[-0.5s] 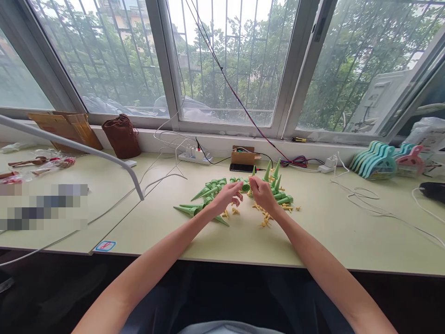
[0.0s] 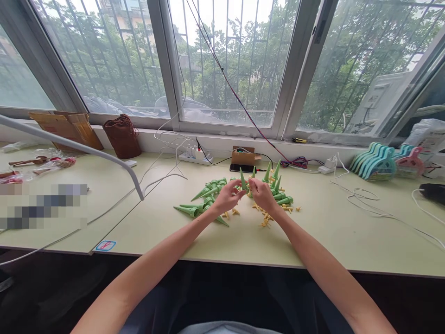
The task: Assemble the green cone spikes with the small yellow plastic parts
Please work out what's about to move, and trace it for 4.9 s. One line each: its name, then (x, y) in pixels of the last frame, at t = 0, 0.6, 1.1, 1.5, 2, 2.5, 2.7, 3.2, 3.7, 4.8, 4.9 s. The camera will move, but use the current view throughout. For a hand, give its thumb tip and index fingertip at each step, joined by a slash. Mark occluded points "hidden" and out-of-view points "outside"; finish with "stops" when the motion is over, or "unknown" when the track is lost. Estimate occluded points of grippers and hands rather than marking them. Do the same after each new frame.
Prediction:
left hand: (248, 190)/(248, 185) (241, 178)/(241, 193) (243, 179)/(246, 196) (245, 182)/(246, 196) (250, 191)/(242, 192) (248, 192)/(242, 187) (248, 192)/(242, 187) (243, 189)/(240, 188) (239, 179)/(241, 191) (240, 180)/(247, 193) (241, 181)/(247, 192)

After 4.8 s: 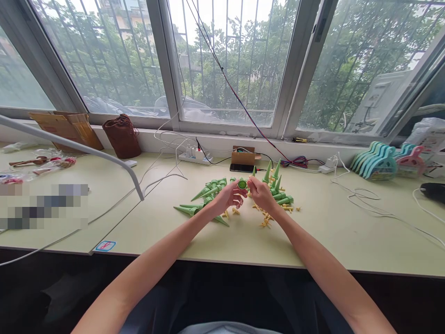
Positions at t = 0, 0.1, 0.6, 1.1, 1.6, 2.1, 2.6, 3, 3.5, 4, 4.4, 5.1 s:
left hand: (240, 179)/(247, 193) (241, 180)/(247, 191) (247, 186)/(241, 190) (250, 191)/(245, 190) (247, 191)/(245, 188) (246, 188)/(240, 187) (241, 180)/(244, 193) (244, 181)/(244, 194) (248, 188)/(239, 192) (249, 191)/(241, 188) (249, 191)/(239, 188) (239, 179)/(242, 195)

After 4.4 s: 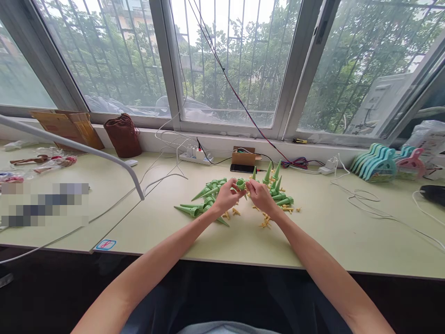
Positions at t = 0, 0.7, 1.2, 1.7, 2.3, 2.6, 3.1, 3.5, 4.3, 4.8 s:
left hand: (250, 191)/(239, 188) (239, 179)/(243, 196) (242, 185)/(241, 190) (248, 189)/(240, 190) (245, 191)/(245, 190) (248, 189)/(241, 187) (242, 180)/(244, 191) (246, 184)/(245, 194) (250, 194)/(241, 190) (249, 189)/(241, 191)

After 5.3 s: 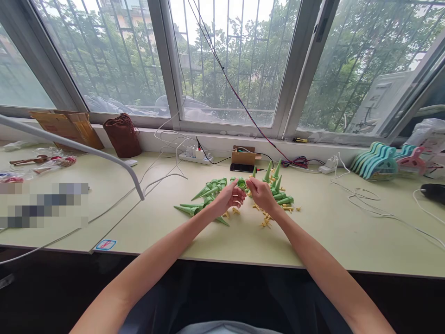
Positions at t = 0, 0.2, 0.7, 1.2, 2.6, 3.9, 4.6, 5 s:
left hand: (240, 178)/(245, 196) (240, 179)/(245, 196) (247, 187)/(245, 189) (248, 190)/(247, 186) (243, 181)/(240, 185) (235, 175)/(239, 196) (239, 180)/(245, 198) (242, 181)/(246, 191)

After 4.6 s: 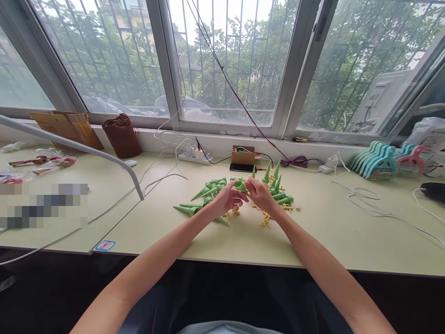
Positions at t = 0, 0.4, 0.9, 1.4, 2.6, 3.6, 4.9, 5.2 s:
left hand: (239, 179)/(245, 198) (241, 181)/(246, 190) (247, 186)/(242, 191) (249, 189)/(243, 189) (246, 191)/(245, 187) (245, 184)/(241, 187) (247, 189)/(245, 190) (248, 188)/(242, 186)

